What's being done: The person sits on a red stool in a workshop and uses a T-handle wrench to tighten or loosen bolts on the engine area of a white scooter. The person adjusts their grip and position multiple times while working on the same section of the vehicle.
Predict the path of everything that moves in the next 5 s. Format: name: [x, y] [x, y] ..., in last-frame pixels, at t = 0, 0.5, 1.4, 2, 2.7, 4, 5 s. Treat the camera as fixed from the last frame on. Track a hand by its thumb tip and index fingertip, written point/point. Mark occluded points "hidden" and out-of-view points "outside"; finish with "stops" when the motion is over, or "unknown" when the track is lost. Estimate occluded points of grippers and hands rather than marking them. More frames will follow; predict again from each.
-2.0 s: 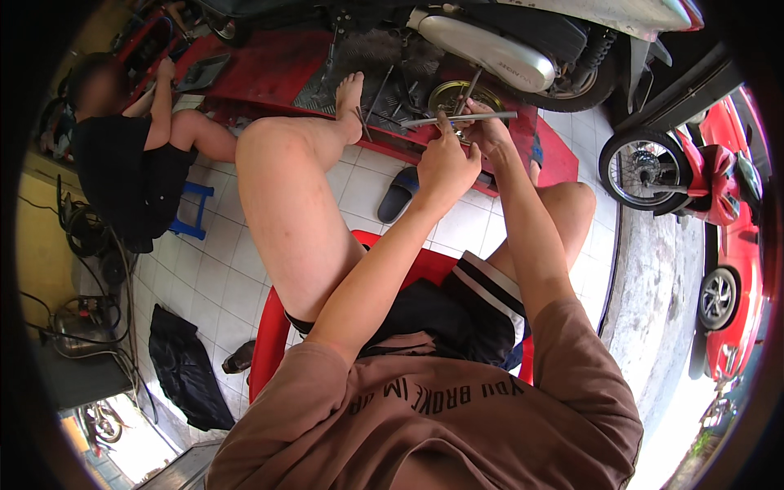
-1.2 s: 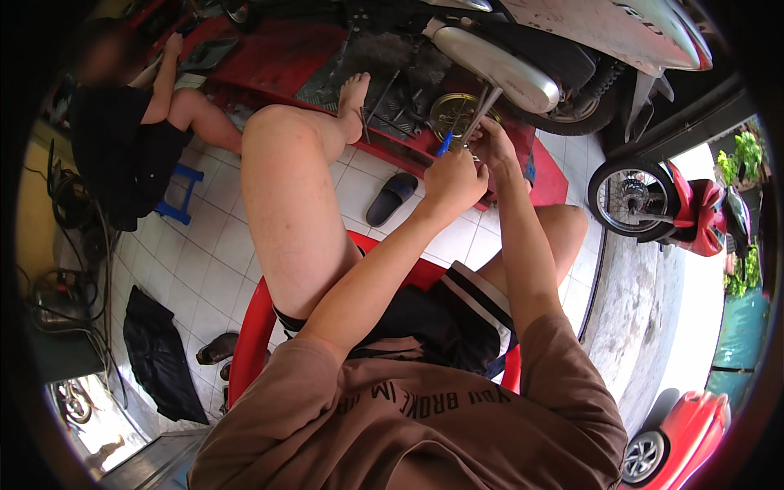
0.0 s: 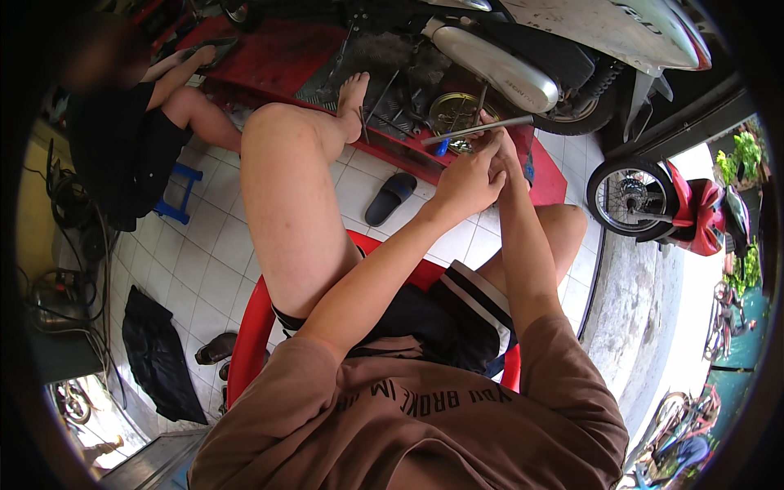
metal T-handle wrench: [478, 124] [474, 116] [482, 147] [482, 184] [483, 172] [429, 111] [465, 112]
left hand: [497, 175]/[480, 131] [489, 161]/[476, 122] [482, 179]/[474, 188] [472, 217]/[471, 215] [475, 197]/[471, 196] [440, 127]/[436, 141] [464, 139]/[462, 141]
right hand: [483, 112]/[474, 115] [482, 108]/[475, 113] [487, 90]/[483, 94] [476, 135]/[472, 139] [482, 126]/[484, 128] [437, 95]/[451, 88] [459, 85]/[457, 96]

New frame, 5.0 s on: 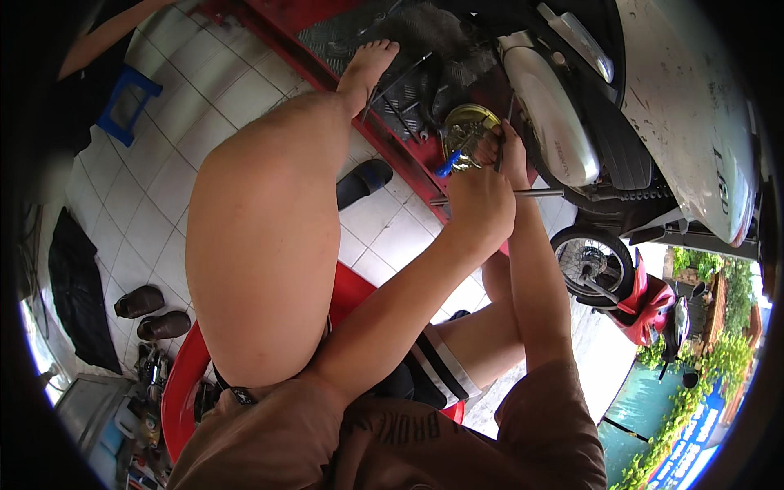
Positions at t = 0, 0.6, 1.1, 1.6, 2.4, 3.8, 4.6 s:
metal T-handle wrench: [501, 159] [475, 157] [455, 148] [465, 151] [472, 156] [458, 141] [450, 140]
left hand: [491, 199]/[486, 199] [473, 195]/[456, 186] [455, 138]/[457, 161] [456, 145]/[462, 170] [484, 204]/[507, 193] [428, 150]/[435, 116] [430, 170]/[423, 172]
right hand: [504, 118]/[497, 131] [486, 108]/[475, 117] [468, 120]/[463, 129] [469, 148]/[454, 143] [478, 140]/[472, 150] [464, 122]/[462, 144] [463, 130]/[454, 143]

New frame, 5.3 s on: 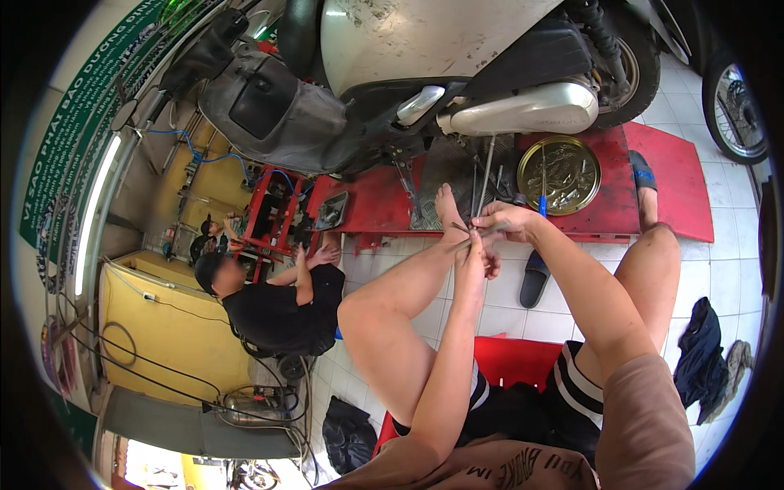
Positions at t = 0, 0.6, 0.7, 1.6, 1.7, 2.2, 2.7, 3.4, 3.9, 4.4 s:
left hand: [471, 230]/[501, 239] [482, 240]/[482, 218] [475, 239]/[472, 216] [489, 242]/[494, 257] [504, 246]/[506, 249] [504, 270]/[497, 261] [512, 266]/[495, 238] [513, 258]/[502, 232] [501, 244]/[506, 242] [525, 258]/[522, 239]
right hand: [471, 221]/[476, 230] [473, 198]/[475, 207] [470, 194]/[478, 205] [468, 218]/[478, 225] [472, 224]/[484, 230] [471, 204]/[480, 216] [478, 199]/[482, 210] [479, 188]/[485, 197] [479, 181]/[491, 191] [485, 177]/[491, 186]

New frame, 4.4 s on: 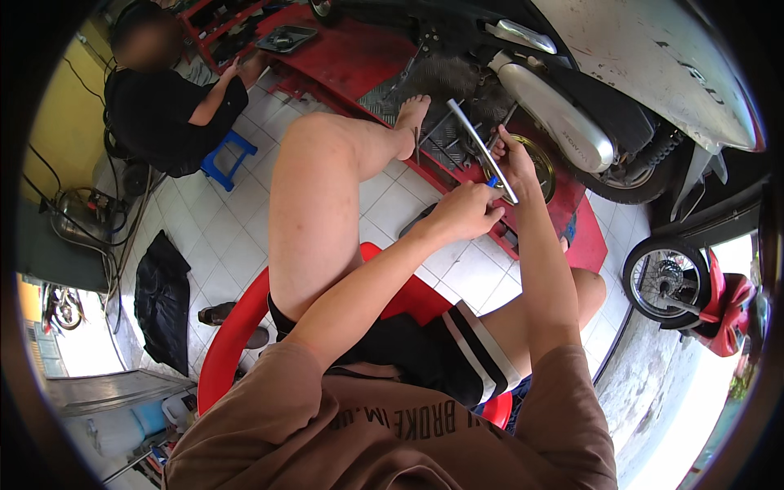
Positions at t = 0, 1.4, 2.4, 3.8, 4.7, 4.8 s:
metal T-handle wrench: [491, 143] [497, 151] [493, 163] [503, 173] [505, 144] [507, 143]
left hand: [498, 211]/[502, 194] [488, 176]/[479, 132] [497, 176]/[492, 193] [500, 215]/[499, 219] [487, 167]/[491, 168] [488, 166]/[492, 166]
right hand: [501, 124]/[500, 135] [507, 133]/[498, 139] [517, 114]/[512, 115] [501, 123]/[490, 120] [503, 107]/[497, 104] [504, 106]/[498, 104]

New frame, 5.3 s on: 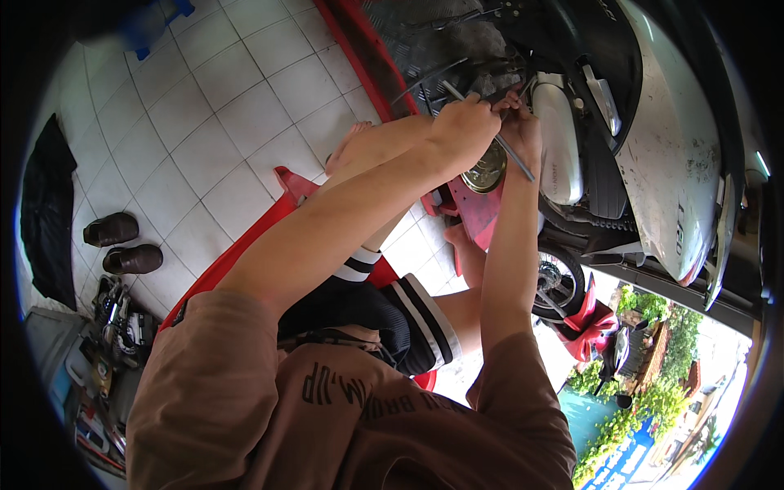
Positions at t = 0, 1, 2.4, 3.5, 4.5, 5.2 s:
metal T-handle wrench: [500, 113] [476, 96] [472, 105] [482, 114] [485, 116] [474, 115]
left hand: [479, 132]/[485, 122] [474, 98]/[470, 124] [454, 134]/[449, 117] [456, 133]/[465, 94] [457, 140]/[463, 112] [445, 159]/[446, 149]
right hand: [520, 97]/[517, 89] [505, 84]/[499, 77] [487, 97]/[480, 93] [474, 113]/[463, 110] [489, 112]/[478, 110] [486, 110]/[477, 110]

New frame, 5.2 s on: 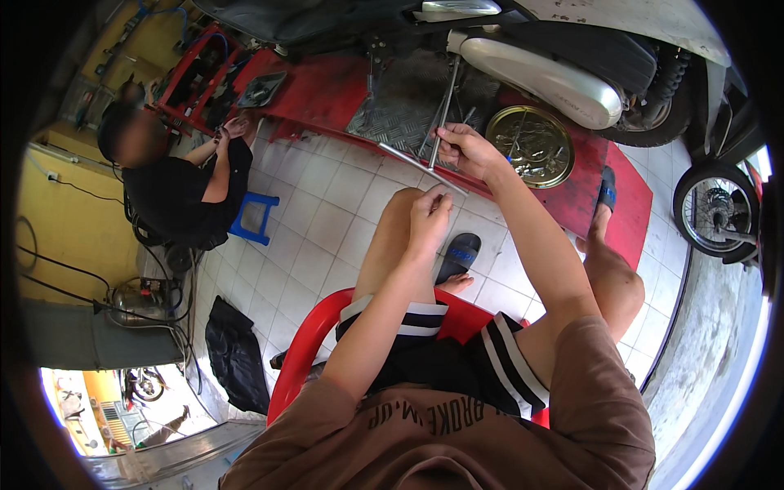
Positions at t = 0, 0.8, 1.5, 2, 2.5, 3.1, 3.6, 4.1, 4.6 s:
metal T-handle wrench: [436, 142] [464, 156] [468, 149] [468, 150] [429, 143] [410, 135] [411, 131] [413, 142] [448, 143]
left hand: [450, 195]/[450, 185] [439, 185]/[436, 172] [447, 183]/[441, 173] [447, 186]/[441, 175] [409, 176]/[404, 171] [390, 164]/[402, 156] [399, 164]/[393, 144] [398, 151]/[415, 162] [411, 157]/[428, 166]
right hand: [437, 130]/[432, 137] [464, 131]/[464, 144] [467, 122]/[470, 136] [465, 123]/[468, 138] [432, 113]/[431, 124] [423, 112]/[421, 124] [425, 104]/[424, 115] [432, 98]/[427, 109] [474, 49]/[463, 53]

